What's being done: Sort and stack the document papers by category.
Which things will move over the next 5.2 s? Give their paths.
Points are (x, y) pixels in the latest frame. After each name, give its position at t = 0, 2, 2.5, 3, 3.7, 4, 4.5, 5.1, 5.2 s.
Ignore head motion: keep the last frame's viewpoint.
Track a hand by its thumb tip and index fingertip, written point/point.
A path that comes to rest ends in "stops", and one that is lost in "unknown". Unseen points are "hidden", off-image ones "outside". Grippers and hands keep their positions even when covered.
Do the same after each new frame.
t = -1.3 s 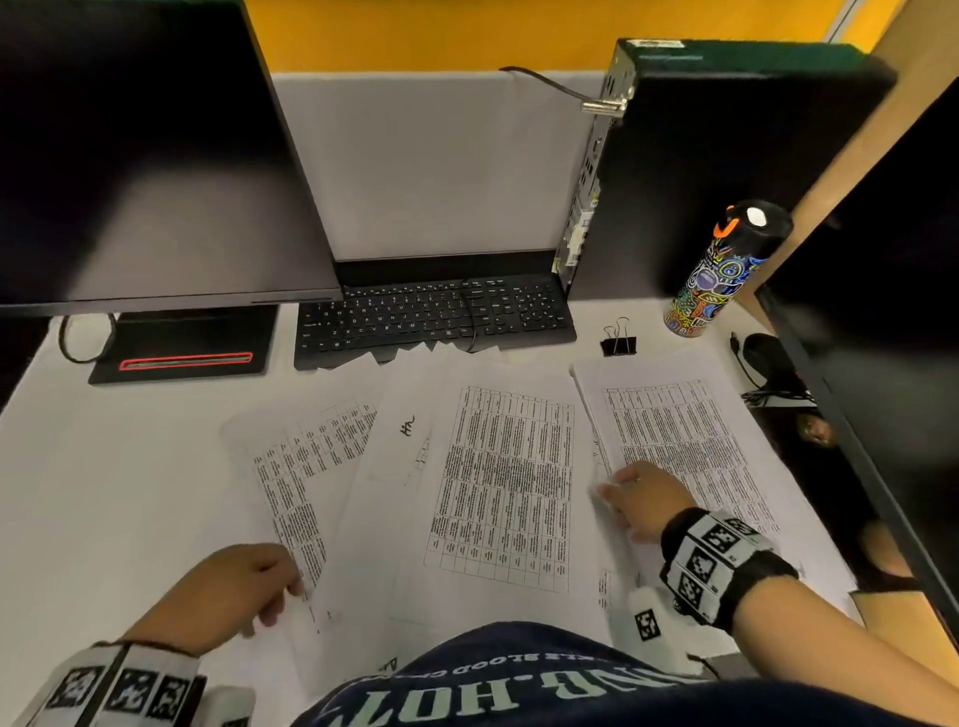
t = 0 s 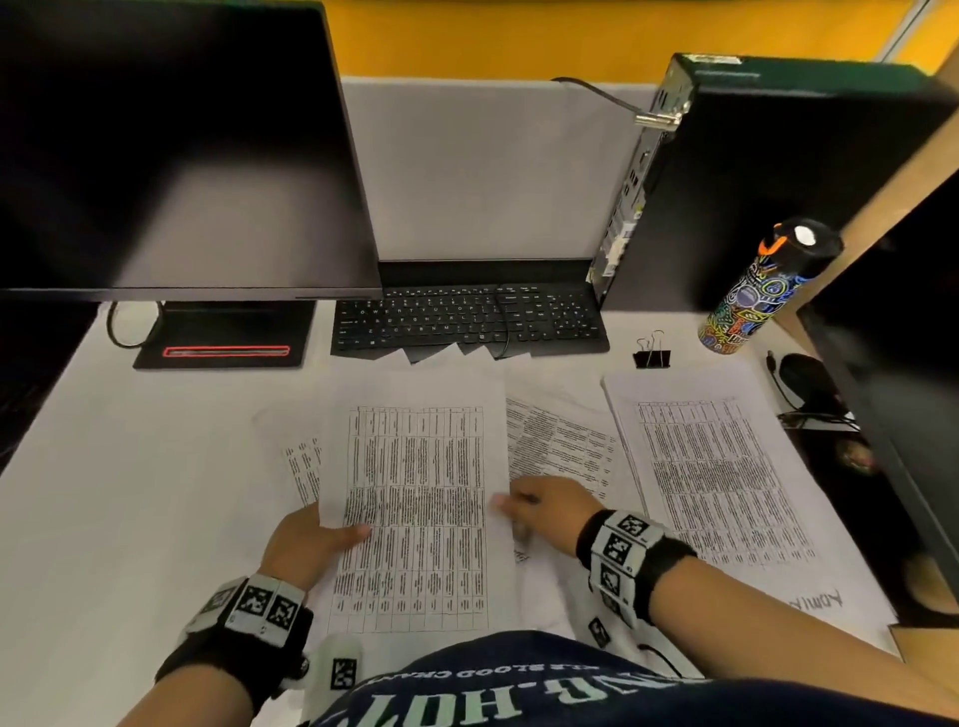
bunch of printed table sheets: (417, 510) hidden (429, 543) (416, 428) (474, 327) (475, 362) (472, 349) (466, 351) (462, 353)
right hand: (492, 497)/(506, 511) (512, 452)/(498, 413) (483, 453)/(479, 451) (513, 425)/(498, 404) (569, 386)/(577, 339) (585, 339)/(594, 300) (617, 232)/(609, 231) (569, 278)/(631, 198) (562, 307)/(589, 258)

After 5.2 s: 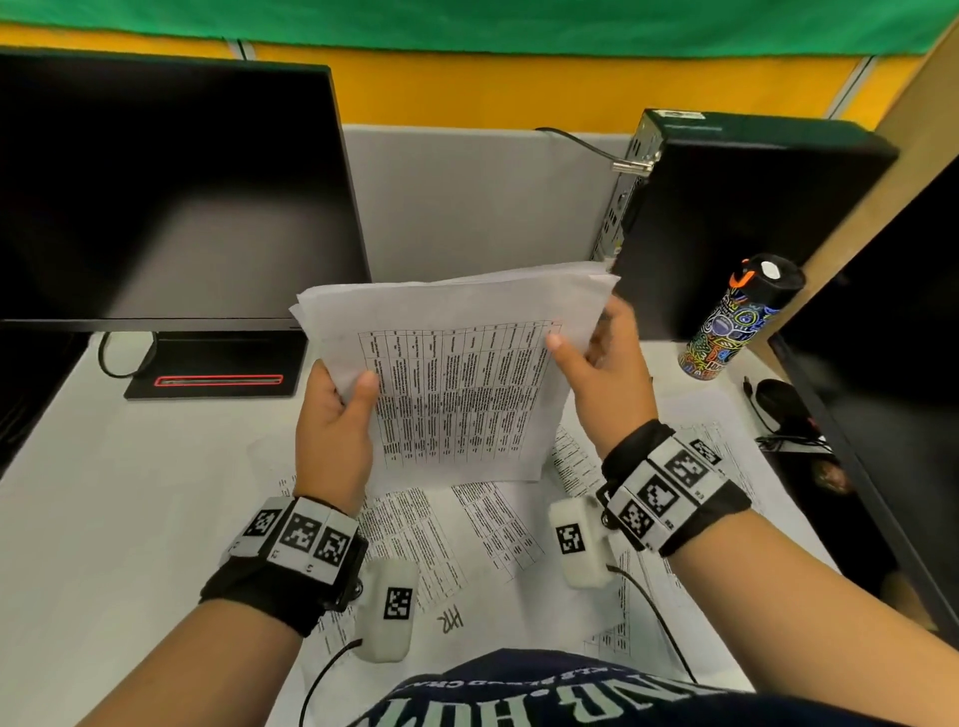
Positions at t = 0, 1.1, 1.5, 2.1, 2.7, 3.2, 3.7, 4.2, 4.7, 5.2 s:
bunch of printed table sheets: (454, 381) (456, 383) (487, 442) hidden hidden (698, 504) stops
bunch of sheets marked HR: (417, 537) (417, 537) (417, 537) (417, 537) (417, 537) (417, 537) (417, 537) (372, 534) (394, 504) (419, 476)
left hand: (369, 374)/(363, 340) (379, 405)/(362, 370) (417, 433)/(406, 410) unknown
right hand: (549, 337)/(573, 292) (554, 421)/(545, 417) (593, 462)/(581, 467) unknown

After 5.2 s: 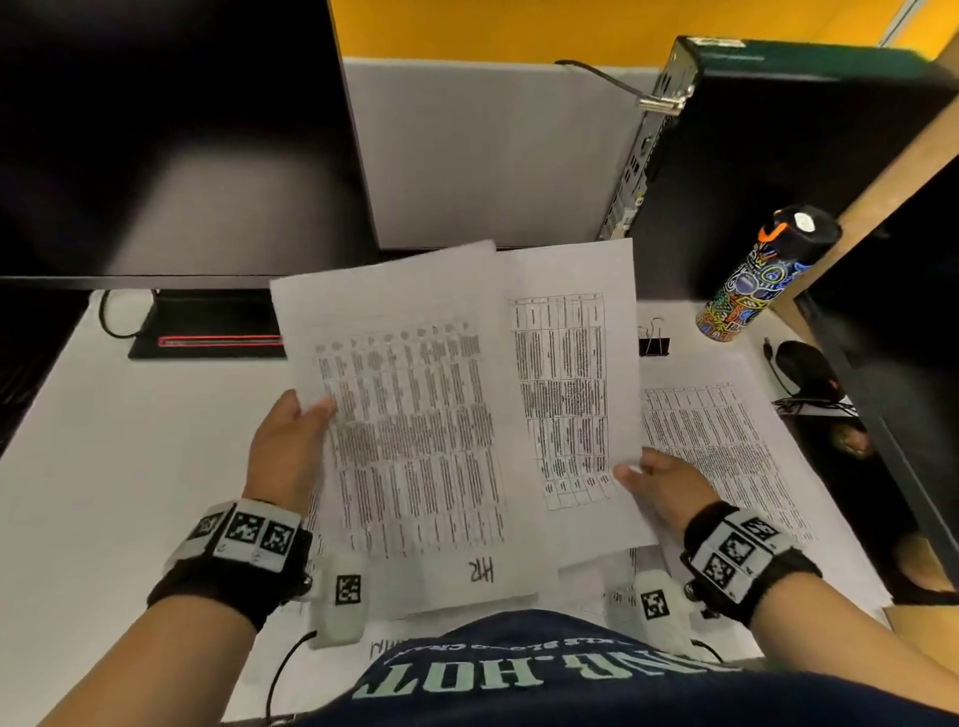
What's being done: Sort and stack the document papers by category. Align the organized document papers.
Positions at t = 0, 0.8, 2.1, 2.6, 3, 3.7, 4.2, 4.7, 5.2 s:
bunch of sheets marked HR: (442, 435) (464, 462) (453, 529) (425, 542) (428, 470) (492, 346) (490, 339) (491, 349) (476, 334)
left hand: (331, 400)/(339, 388) (389, 424)/(372, 410) (357, 512)/(372, 464) (334, 524)/(354, 490) (319, 418)/(335, 411) (401, 301)/(399, 290) (404, 348)/(381, 314) (412, 361)/(403, 332) (397, 345)/(391, 308)
right hand: (614, 465)/(605, 456) (570, 507)/(580, 504) (535, 451)/(529, 423) (457, 480)/(446, 474) (566, 407)/(535, 391) (624, 334)/(612, 305) (589, 352)/(597, 313) (580, 371)/(579, 334) (592, 347)/(588, 323)

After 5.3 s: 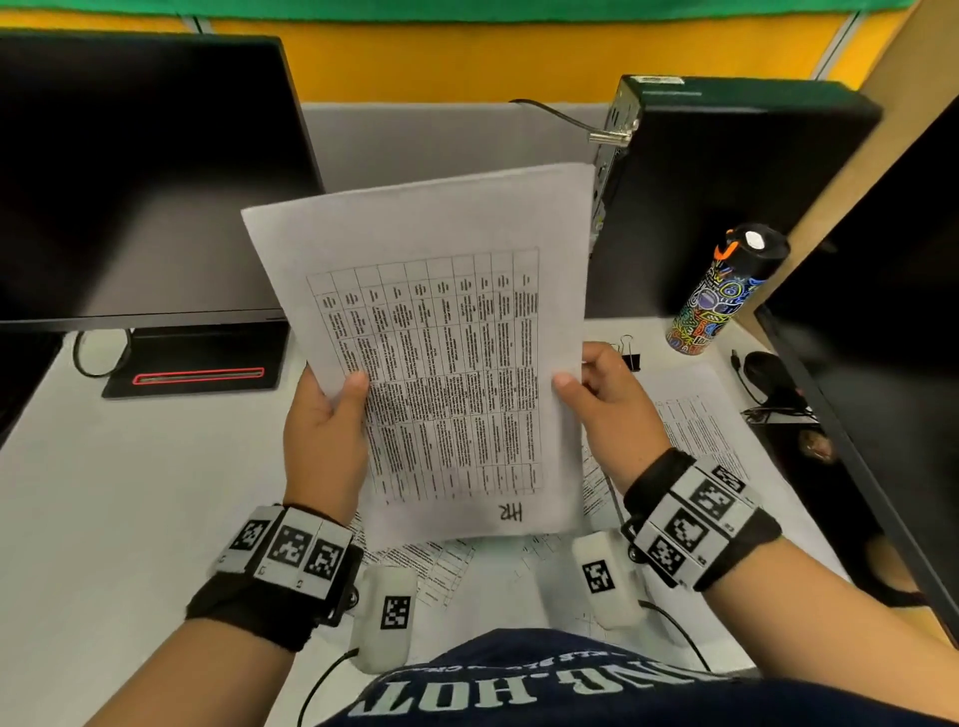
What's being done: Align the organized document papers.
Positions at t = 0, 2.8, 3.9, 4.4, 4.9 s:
bunch of sheets marked HR: (442, 367) (681, 488) stops
bunch of printed table sheets: (435, 567) (435, 567) (402, 523) (424, 513) (417, 525)

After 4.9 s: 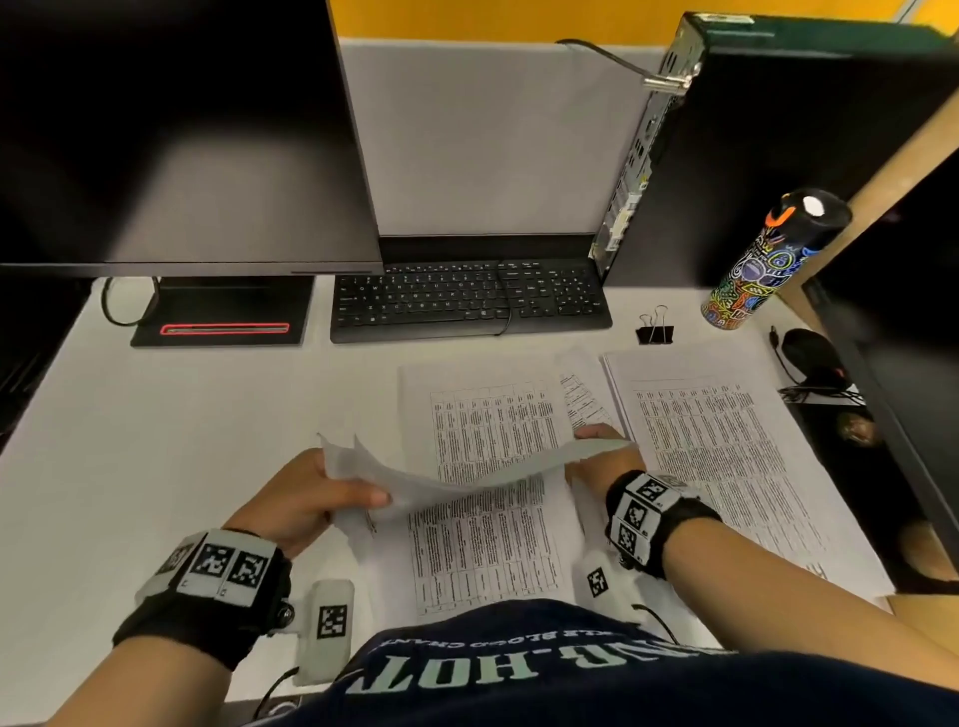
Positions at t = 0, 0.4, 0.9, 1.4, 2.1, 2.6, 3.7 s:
bunch of printed table sheets: (457, 483) (459, 484) (477, 473) (490, 430) (506, 349) (492, 355) (491, 326)
left hand: (382, 513)/(395, 491) (383, 522)/(390, 503) (358, 416)/(374, 395) (385, 338)/(378, 317) (467, 341)/(413, 265) (428, 345)/(388, 296) (399, 349)/(379, 298)
right hand: (566, 463)/(575, 438) (592, 449)/(592, 465) (596, 423)/(590, 405) (591, 402)/(571, 396) (575, 365)/(583, 319) (601, 283)/(607, 257) (599, 336)/(597, 294)

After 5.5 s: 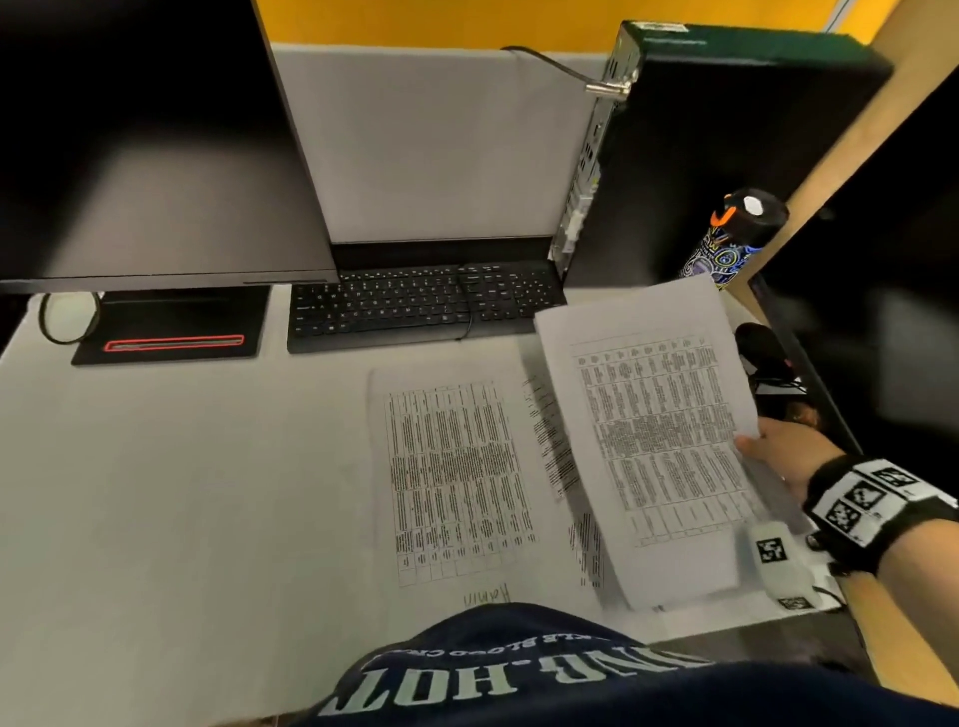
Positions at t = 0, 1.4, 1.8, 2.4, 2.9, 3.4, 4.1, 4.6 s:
bunch of sheets marked Admin: (457, 483) (457, 483) (457, 483) (440, 502) (402, 497) (404, 498) (412, 464) (427, 482)

